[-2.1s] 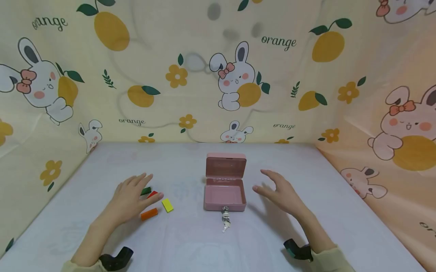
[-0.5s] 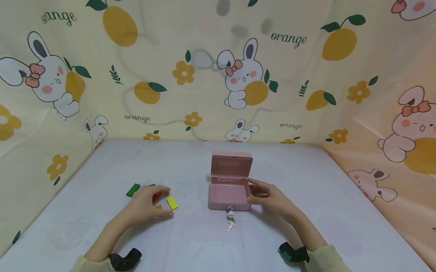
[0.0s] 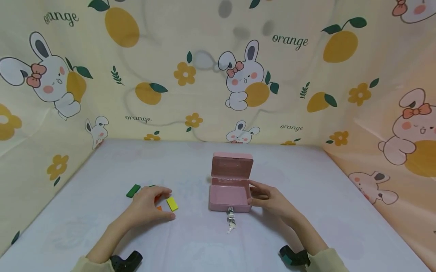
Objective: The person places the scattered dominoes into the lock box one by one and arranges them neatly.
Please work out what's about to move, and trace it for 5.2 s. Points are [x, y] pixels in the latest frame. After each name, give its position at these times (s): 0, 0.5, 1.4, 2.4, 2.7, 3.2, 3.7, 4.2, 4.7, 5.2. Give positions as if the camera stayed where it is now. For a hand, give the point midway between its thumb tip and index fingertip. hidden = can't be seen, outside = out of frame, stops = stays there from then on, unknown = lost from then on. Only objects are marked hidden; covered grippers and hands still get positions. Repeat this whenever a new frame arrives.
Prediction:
yellow domino: [172, 204] [172, 204] [173, 204] [177, 201] [185, 198] [201, 195] [216, 191] [230, 188] [240, 191] [243, 193]
left hand: [178, 203] [178, 203] [179, 203] [182, 200] [190, 199] [206, 195] [222, 191] [235, 188] [245, 191] [248, 192]

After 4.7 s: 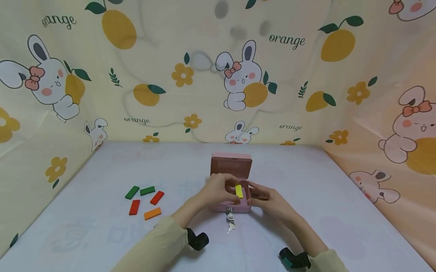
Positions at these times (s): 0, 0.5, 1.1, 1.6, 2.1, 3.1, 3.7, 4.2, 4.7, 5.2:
left hand: [244, 191] [247, 192] [249, 194] [249, 194] [249, 194] [249, 194] [249, 193] [250, 191] [224, 190] [181, 191]

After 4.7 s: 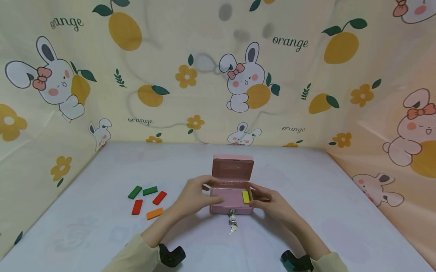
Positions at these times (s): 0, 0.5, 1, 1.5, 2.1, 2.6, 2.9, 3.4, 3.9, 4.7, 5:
left hand: [226, 191] [184, 191] [165, 194] [165, 196] [167, 197] [167, 197] [167, 198] [167, 198] [167, 198] stops

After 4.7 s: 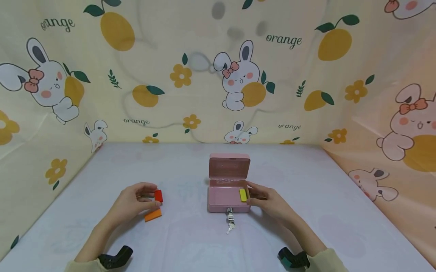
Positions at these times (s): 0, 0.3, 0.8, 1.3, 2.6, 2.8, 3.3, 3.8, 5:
red domino: [159, 196] [158, 196] [158, 195] [158, 195] [160, 196] [162, 196] [173, 193] [192, 191] [221, 189]
left hand: [163, 195] [163, 194] [163, 194] [163, 194] [166, 195] [167, 195] [178, 194] [197, 190] [226, 189]

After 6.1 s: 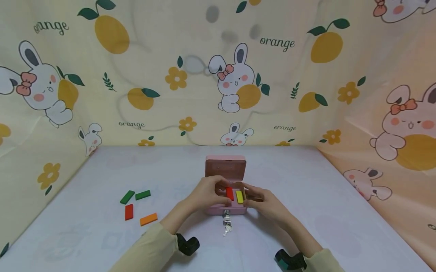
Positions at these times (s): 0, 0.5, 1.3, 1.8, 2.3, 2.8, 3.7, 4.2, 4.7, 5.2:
left hand: [235, 193] [239, 195] [238, 196] [238, 196] [238, 196] [238, 196] [238, 194] [222, 190] [202, 191] [168, 203]

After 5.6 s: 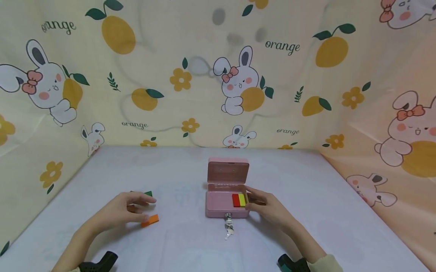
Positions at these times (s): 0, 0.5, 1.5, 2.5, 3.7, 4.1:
left hand: [156, 210] [157, 215] stops

